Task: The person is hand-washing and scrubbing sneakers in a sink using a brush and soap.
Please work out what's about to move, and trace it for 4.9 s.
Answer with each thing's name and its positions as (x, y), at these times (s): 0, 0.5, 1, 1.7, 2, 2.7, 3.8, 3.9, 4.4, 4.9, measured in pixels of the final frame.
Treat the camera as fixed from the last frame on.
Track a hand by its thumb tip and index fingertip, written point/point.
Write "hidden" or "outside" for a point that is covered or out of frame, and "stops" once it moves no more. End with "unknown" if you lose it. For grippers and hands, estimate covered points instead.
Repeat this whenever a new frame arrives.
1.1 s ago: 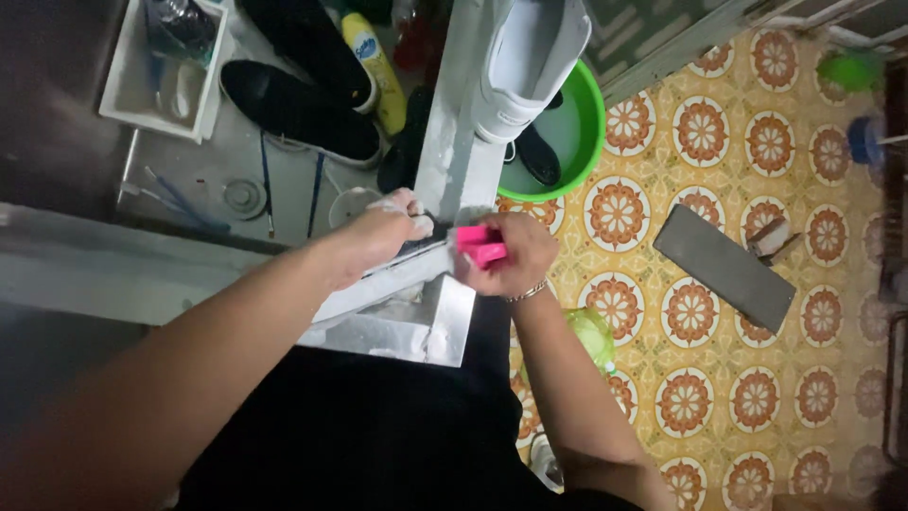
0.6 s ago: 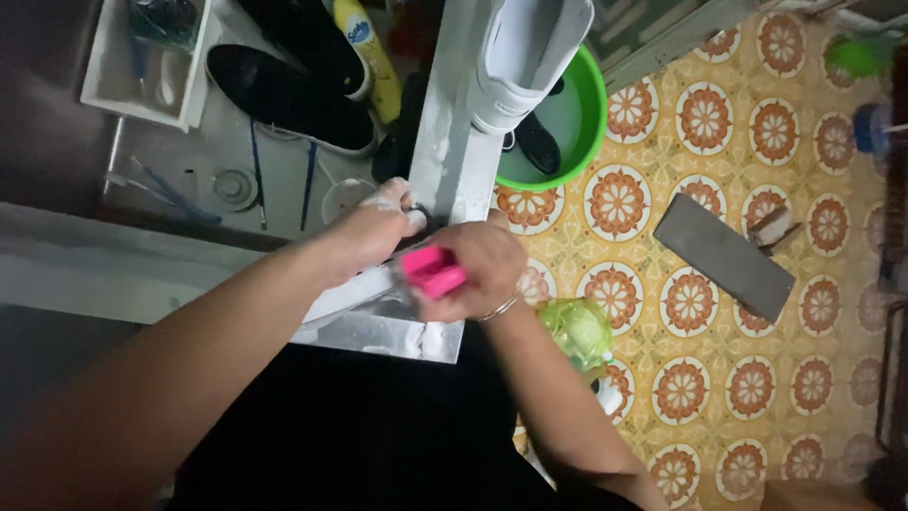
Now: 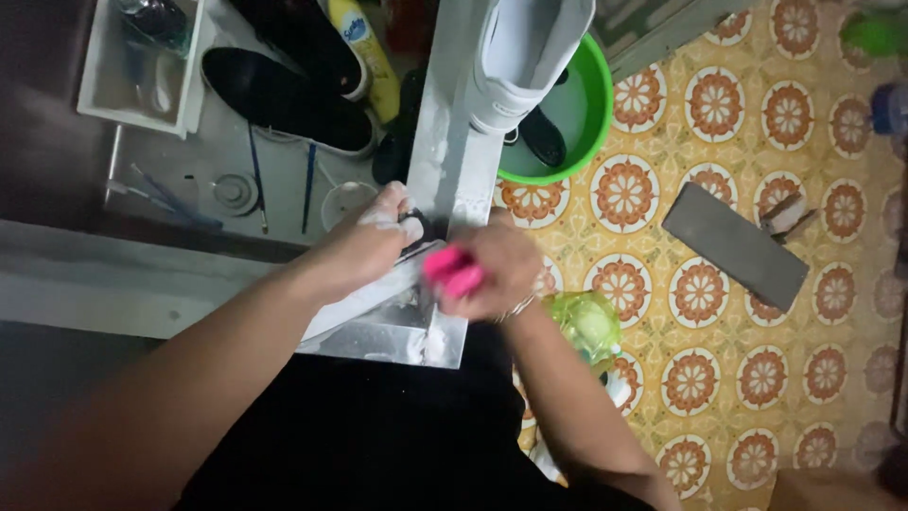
pink scrub brush: (450, 271) (454, 261) (477, 243) (446, 258) (458, 251) (426, 266) (448, 354) (468, 307) (441, 335) (397, 364)
black sneaker with white swoosh and sole: (366, 290) (364, 292) (368, 290) (361, 294) (363, 292) (346, 286) (282, 301) (270, 309) (269, 301) (256, 305)
left hand: (416, 229)/(410, 218) (415, 227)/(404, 219) (416, 223)/(406, 212) (415, 224)/(404, 217) (415, 222)/(404, 217) (408, 219)/(401, 207) (419, 328)/(381, 255) (417, 316)/(380, 248) (407, 320)/(379, 250) (400, 329)/(366, 255)
right hand: (444, 271)/(456, 244) (438, 260)/(462, 236) (451, 240)/(471, 241) (435, 249)/(460, 242) (437, 246)/(466, 239) (421, 254)/(445, 240) (426, 334)/(473, 288) (430, 320)/(475, 278) (414, 332)/(450, 290) (404, 336)/(435, 298)

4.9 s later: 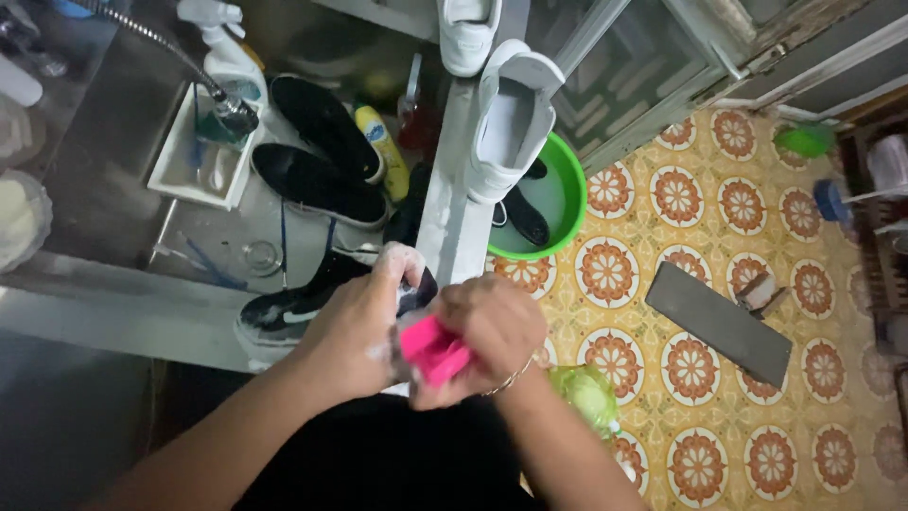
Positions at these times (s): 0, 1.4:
pink scrub brush: (431, 349) (457, 270)
black sneaker with white swoosh and sole: (329, 302) (351, 277)
left hand: (431, 330)/(410, 269) (375, 301)/(333, 266)
right hand: (437, 328)/(461, 299) (465, 264)/(455, 253)

